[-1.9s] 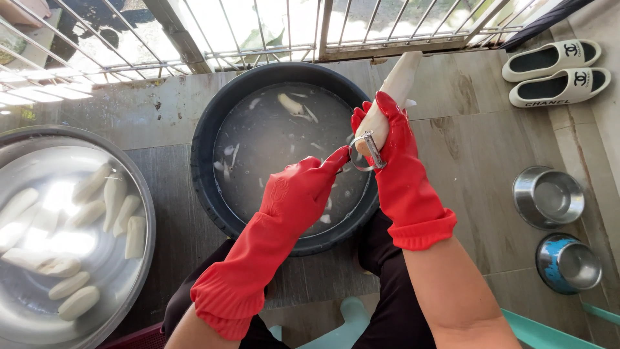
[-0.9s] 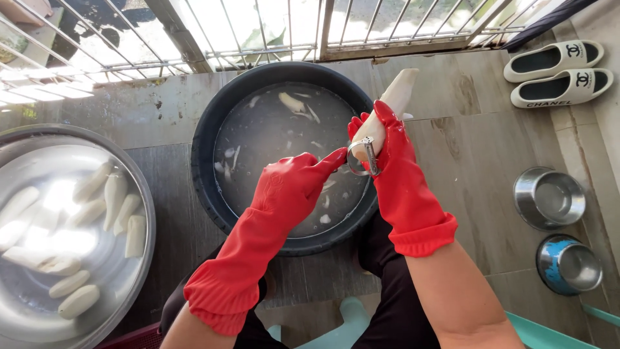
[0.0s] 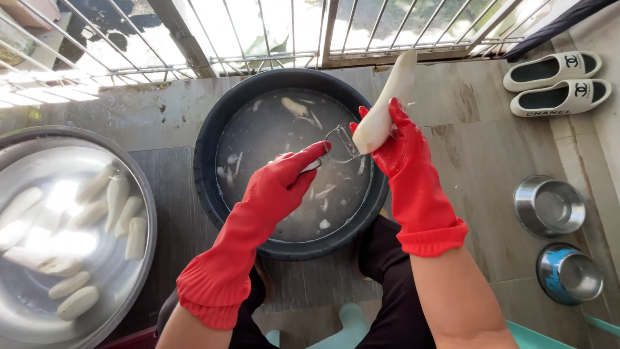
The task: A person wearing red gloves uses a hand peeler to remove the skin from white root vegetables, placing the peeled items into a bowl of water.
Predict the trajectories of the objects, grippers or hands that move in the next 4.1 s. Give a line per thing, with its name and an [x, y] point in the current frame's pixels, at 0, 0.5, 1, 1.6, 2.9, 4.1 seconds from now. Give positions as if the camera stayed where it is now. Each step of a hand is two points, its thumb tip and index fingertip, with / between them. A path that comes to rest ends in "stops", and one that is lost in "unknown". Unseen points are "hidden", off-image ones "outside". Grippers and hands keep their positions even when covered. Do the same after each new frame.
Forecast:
metal hand peeler: [336, 147] [355, 158] [347, 160] [352, 153] [331, 172] [360, 149]
slender white root vegetable: [387, 104] [385, 114] [399, 112] [394, 110] [399, 121] [399, 115]
left hand: [311, 173]/[324, 145] [326, 179]/[339, 152] [316, 184]/[332, 157] [319, 177]/[337, 150] [309, 189]/[324, 164] [335, 177]/[344, 149]
right hand: [400, 104]/[385, 102] [393, 128]/[378, 110] [401, 105]/[391, 107] [400, 117]/[398, 103] [421, 106]/[399, 99] [403, 118]/[386, 103]

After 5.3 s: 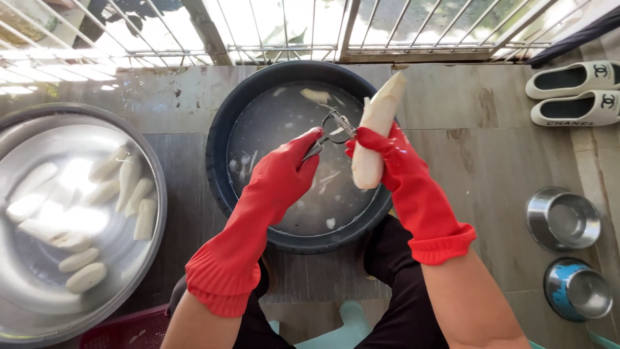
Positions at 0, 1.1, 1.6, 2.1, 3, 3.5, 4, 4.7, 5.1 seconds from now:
metal hand peeler: [331, 130] [322, 108] [311, 112] [298, 151] [272, 143] [272, 142] [273, 140] [280, 144] [279, 115]
slender white root vegetable: [375, 130] [341, 138] [340, 139] [345, 147] [319, 180] [325, 143] [315, 158] [324, 175] [322, 134]
left hand: [309, 159]/[315, 132] [310, 147]/[309, 117] [306, 150]/[304, 124] [291, 178]/[288, 157] [262, 173]/[256, 148] [261, 172]/[256, 148] [260, 172]/[255, 149] [268, 175]/[264, 155] [273, 149]/[271, 125]
right hand: [356, 131]/[366, 116] [331, 167]/[349, 129] [333, 167]/[349, 130] [336, 164]/[350, 130] [313, 188]/[314, 185] [331, 153]/[314, 148] [321, 140]/[309, 144] [331, 161]/[321, 174] [341, 126]/[312, 152]

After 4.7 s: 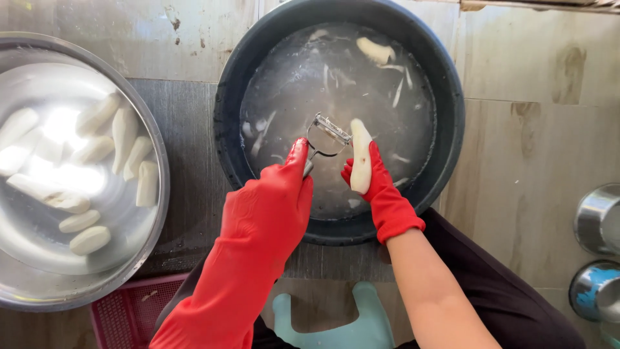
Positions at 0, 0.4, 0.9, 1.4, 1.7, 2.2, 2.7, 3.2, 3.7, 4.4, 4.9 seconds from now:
metal hand peeler: [324, 139] [341, 118] [398, 180] [383, 151] [396, 176] [415, 168] [417, 164] [417, 150] [410, 138] [420, 139] [394, 112]
slender white root vegetable: [361, 156] [385, 127] [438, 146] [407, 140] [433, 120] [442, 112] [439, 95] [447, 102] [455, 91] [431, 73] [427, 83]
left hand: [306, 184]/[300, 150] [328, 175]/[323, 127] [373, 222]/[377, 175] [366, 215]/[366, 165] [368, 230]/[376, 182] [365, 208]/[389, 170] [344, 210]/[387, 170] [361, 198]/[390, 155] [387, 191]/[392, 147] [374, 188]/[389, 153] [379, 167]/[376, 126]
right hand: [374, 143]/[356, 152] [416, 121]/[365, 148] [429, 168]/[409, 168] [423, 134]/[403, 149] [448, 145]/[432, 120] [469, 135]/[424, 108] [447, 134]/[438, 104] [461, 173]/[462, 137] [453, 135]/[461, 102] [425, 107]/[430, 88] [443, 108]/[421, 90]

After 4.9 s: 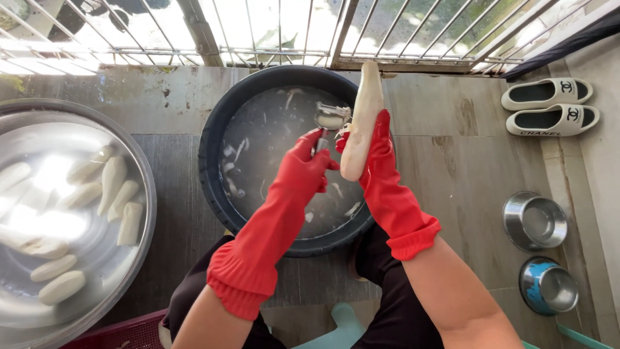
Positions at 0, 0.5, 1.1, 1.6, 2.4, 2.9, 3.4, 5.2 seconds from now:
metal hand peeler: [329, 120] [343, 136] [334, 152] [293, 145] [281, 191] [302, 138] [289, 155] outside
slender white root vegetable: [363, 121] [364, 122] [353, 132] [362, 138] [339, 180] [320, 172] [309, 178] [111, 256]
left hand: [325, 155]/[321, 132] [317, 167]/[327, 141] [313, 178]/[315, 167] [292, 170]/[286, 152] [289, 205]/[279, 199] [290, 147]/[297, 136] [297, 178]/[292, 177] outside
right hand: [377, 138]/[360, 127] [357, 136]/[347, 138] [367, 124]/[351, 121] [375, 130]/[349, 134] [329, 186]/[341, 187] [314, 177]/[318, 182] [341, 158]/[323, 171] unknown

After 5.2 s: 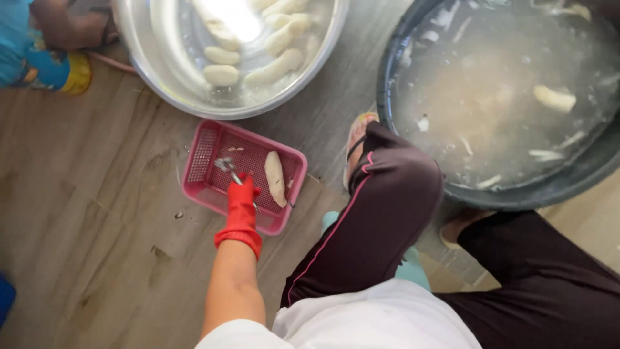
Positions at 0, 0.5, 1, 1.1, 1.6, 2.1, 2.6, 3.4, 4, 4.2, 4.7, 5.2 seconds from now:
metal hand peeler: [229, 170] [277, 167] [274, 180] [272, 182] [517, 69] [522, 97] [574, 72] [586, 76] [588, 80] [583, 80] [571, 87] outside
thick curved white root vegetable: [275, 177] [277, 167] [286, 185] [287, 187] [524, 98] [491, 151] [481, 160] [471, 175] [442, 164] [463, 160] [492, 143] outside
left hand: [248, 176]/[247, 171] [289, 174]/[273, 168] [295, 185]/[289, 190] [295, 191]/[293, 189] [500, 131]/[504, 101] [514, 114]/[505, 102] [541, 99]/[549, 69] [537, 97]/[570, 64] [533, 104]/[561, 74] [530, 105]/[557, 75] [535, 113]/[541, 87] [619, 115]/outside

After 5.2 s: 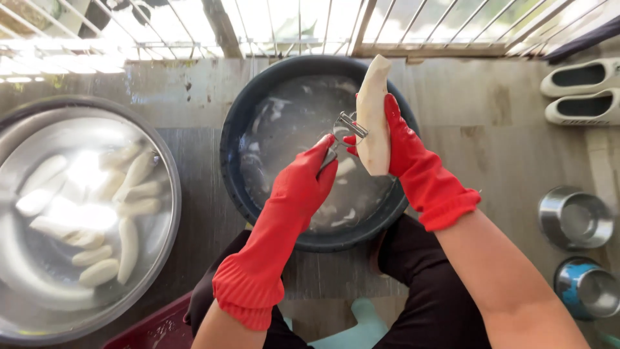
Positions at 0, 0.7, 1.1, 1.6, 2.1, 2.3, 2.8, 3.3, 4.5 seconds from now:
metal hand peeler: [344, 133] [354, 139] [330, 103] [368, 113] [355, 117] [367, 143] [373, 112] [388, 127] [397, 133]
thick curved white root vegetable: [373, 116] [377, 112] [376, 119] [385, 110] [373, 116] [401, 100] [381, 105] [407, 97] [436, 88]
left hand: [332, 163]/[330, 138] [337, 167]/[338, 143] [329, 137]/[321, 93] [356, 144]/[348, 102] [349, 149]/[343, 116] [355, 165]/[354, 132] [365, 141]/[358, 110] [374, 158]/[376, 119] [369, 167]/[378, 137]
right hand: [379, 101]/[356, 112] [391, 107]/[366, 109] [384, 104]/[361, 106] [389, 102]/[372, 103] [377, 109]/[366, 108] [398, 108]/[389, 97] [422, 106]/[396, 94] [411, 112]/[394, 100] [457, 103]/[427, 80]

